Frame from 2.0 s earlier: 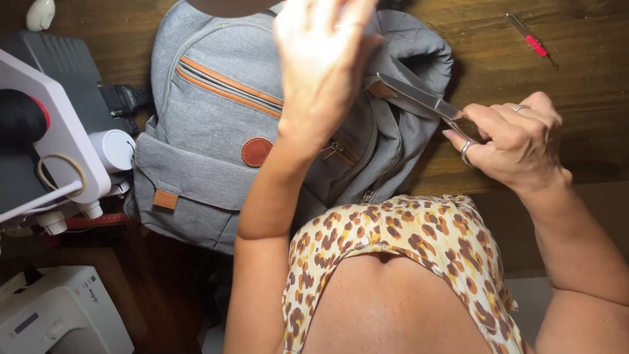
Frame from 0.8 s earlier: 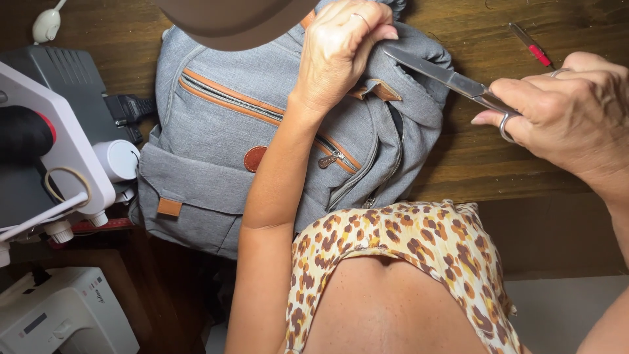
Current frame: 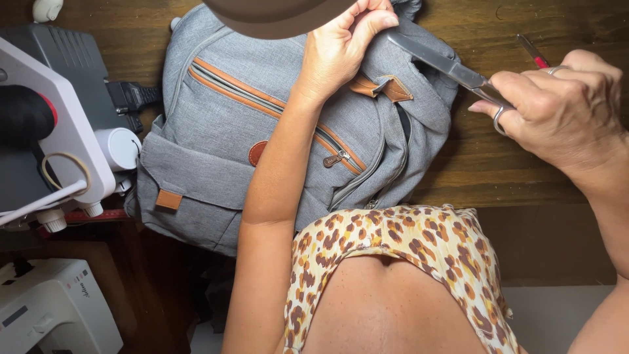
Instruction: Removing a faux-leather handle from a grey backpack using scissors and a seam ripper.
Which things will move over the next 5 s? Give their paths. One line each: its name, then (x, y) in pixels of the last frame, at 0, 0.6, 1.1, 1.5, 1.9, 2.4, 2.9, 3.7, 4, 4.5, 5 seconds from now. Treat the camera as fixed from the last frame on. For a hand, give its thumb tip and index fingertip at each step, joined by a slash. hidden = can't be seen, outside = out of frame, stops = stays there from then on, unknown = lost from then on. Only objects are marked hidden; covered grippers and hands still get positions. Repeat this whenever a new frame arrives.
grey backpack with tan trim: (297, 122) (298, 122) (292, 121) (303, 123) (301, 123) (301, 124) (293, 122) (286, 120) stops
silver metal scissors: (462, 76) (444, 69) (604, 51) (619, 96) (614, 84) (585, 95) stops
red seam ripper with clear end: (537, 55) (537, 55) (537, 55) (537, 55) (537, 55) (537, 55) (537, 55) (537, 55) (564, 42) (398, 87) (397, 94)
left hand: (389, 13)/(387, 24) (390, 14)/(388, 24) (405, 15)/outside (396, 38)/(347, 69) (374, 45)/(342, 40) (383, 55)/(379, 48) (379, 62)/(343, 80) (377, 55)/(356, 75) (376, 46)/(350, 72) (382, 46)/(350, 74) (378, 47)/(364, 70)
right hand: (466, 102)/(517, 102) (455, 102)/(495, 92) (550, 77)/(576, 82) (569, 111)/(600, 111) (574, 117)/(594, 112) (483, 71)/(496, 59) (389, 52)/(401, 62) (523, 61)/(557, 44) (557, 41)/(565, 48) (403, 71)/(416, 83) (402, 79)/(411, 93)

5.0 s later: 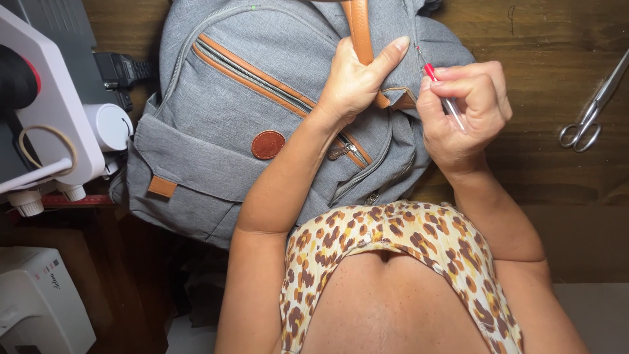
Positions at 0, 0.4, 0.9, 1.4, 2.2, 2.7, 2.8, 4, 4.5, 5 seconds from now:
red seam ripper with clear end: (441, 89) (450, 90) (441, 89) (464, 56) (469, 70) (445, 23) (438, 18) (421, 16) (435, 16) (422, 24)
left hand: (403, 41)/(385, 64) (404, 42)/(378, 64) (403, 41)/(393, 61) (404, 40)/(374, 65) (403, 40)/(373, 66) (403, 42)/(373, 65) (402, 41)/(385, 64) (403, 43)/(397, 58) (409, 51)/(402, 60) (402, 48)/(376, 62)
right hand: (428, 75)/(437, 91) (433, 72)/(445, 87) (429, 72)/(438, 88) (446, 44)/(460, 46) (455, 60)/(469, 60) outside/(441, 26) outside/(440, 21) (440, 33)/(422, 18) outside/(433, 22) outside/(427, 28)

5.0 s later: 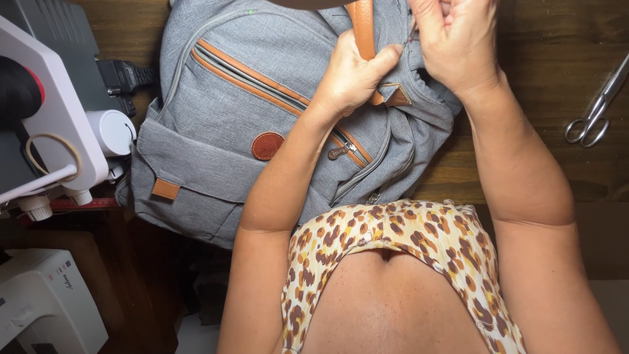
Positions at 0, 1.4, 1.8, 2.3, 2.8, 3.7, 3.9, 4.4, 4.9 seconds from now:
red seam ripper with clear end: (415, 22) (425, 22) (424, 23) (429, 15) (430, 18) (464, 32) (445, 43) (424, 49) (455, 28)
left hand: (397, 46)/(371, 61) (396, 50)/(359, 62) (390, 52)/(357, 67) (394, 49)/(361, 67) (393, 50)/(361, 65) (394, 48)/(364, 65) (395, 49)/(366, 67) (398, 46)/(370, 66) (399, 42)/(371, 59)
right hand: outside/(423, 25) outside/(423, 31) outside/(421, 29) (434, 3)/(429, 22) (437, 5)/(424, 22) (446, 37)/(431, 41) (409, 49)/(418, 49) (407, 36)/(407, 30) (431, 13)/(432, 22)

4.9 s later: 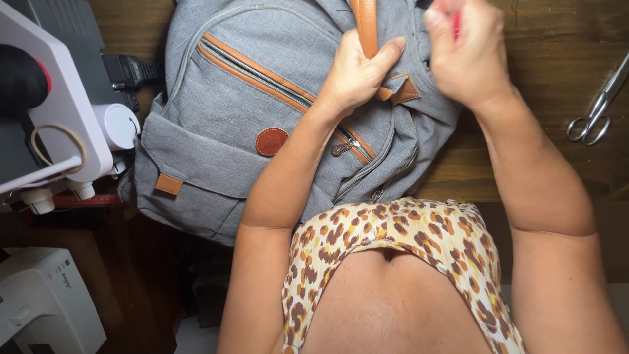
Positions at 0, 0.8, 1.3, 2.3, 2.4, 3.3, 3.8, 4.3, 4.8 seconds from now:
silver metal scissors: (602, 102) (602, 102) (602, 102) (602, 102) (602, 102) (554, 171) (540, 130) (486, 57) (484, 53)
red seam ripper with clear end: (456, 24) (414, 26) (457, 26) outside outside (532, 17) stops
left hand: (401, 39)/(373, 56) (402, 35)/(381, 54) (403, 36)/(368, 54) (403, 32)/(377, 53) (407, 28)/(371, 52) (405, 32)/(385, 52) (405, 33)/(378, 51) (395, 42)/(380, 60) (394, 43)/(366, 60)
right hand: (432, 11)/(433, 20) (420, 31)/(432, 24) (437, 26)/(438, 32) outside/(535, 6) (517, 3)/outside (527, 212)/(554, 188) (522, 154)/(545, 152) (530, 71)/(534, 70) (530, 62)/(530, 59)

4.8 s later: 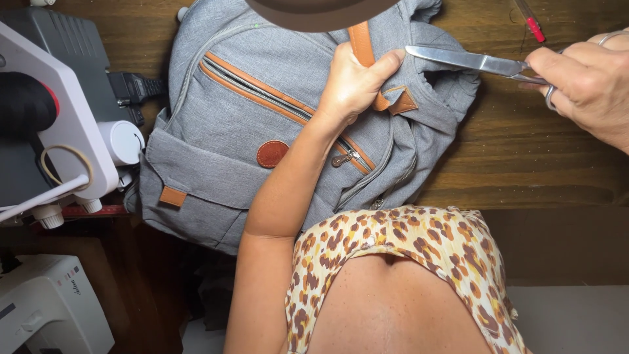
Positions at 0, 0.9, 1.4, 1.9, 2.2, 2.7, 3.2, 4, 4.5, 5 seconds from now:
silver metal scissors: (491, 64) (493, 79) (490, 68) (491, 66) (493, 61) (512, 48) (593, 62) (613, 82) stops
left hand: (400, 53)/(371, 70) (407, 44)/(390, 21) (411, 45)/(397, 17) (408, 43)/(400, 11) (408, 43)/(401, 11) (413, 43)/(410, 18) (419, 33)/(419, 34) (378, 72)/(354, 80) (398, 77)/(366, 89) (401, 91)/(360, 110)
right hand: (537, 68)/(538, 65) (540, 95)/(543, 101) (549, 96)/(548, 91) (540, 90)/(546, 84) (556, 84)/(552, 72) (550, 79)/(551, 79) (556, 94)/(582, 90) (495, 75)/(555, 15) (403, 71)/(420, 45) (533, 48)/(518, 64)

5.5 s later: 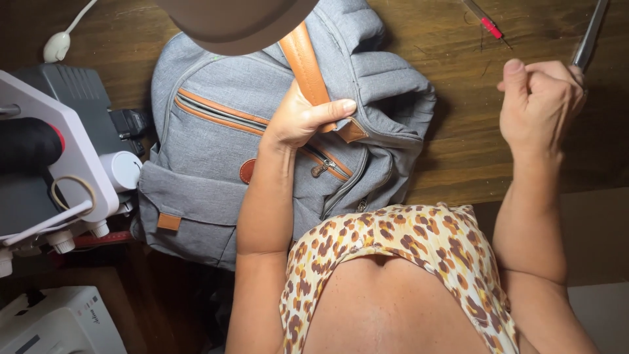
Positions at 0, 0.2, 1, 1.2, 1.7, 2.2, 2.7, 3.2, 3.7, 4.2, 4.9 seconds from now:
grey backpack with tan trim: (286, 136) (284, 137) (268, 137) (267, 136) (265, 135) (277, 137) (287, 143) (286, 134) (283, 128) stops
red seam ripper with clear end: (487, 24) (487, 24) (487, 24) (487, 24) (487, 24) (487, 24) (487, 24) (489, 17) (414, 81) (405, 102) (400, 103)
left hand: (356, 105)/(329, 119) (360, 111)/(338, 120) (324, 61)/(307, 90) (323, 58)/(302, 88) (355, 83)/(329, 90) (354, 85)/(348, 78) (371, 83)/(364, 82) (372, 74)/(348, 88) (377, 66)/(345, 91) stops
right hand: (511, 58)/(501, 84) (428, 85)/(422, 63) (356, 48)/(387, 85) (358, 44)/(388, 75) (365, 78)/(369, 57) (390, 124)/(407, 117) (392, 114)/(399, 107) (466, 17)/(488, 17) (406, 75)/(412, 76) (394, 89)/(395, 93) (387, 94)/(385, 101)

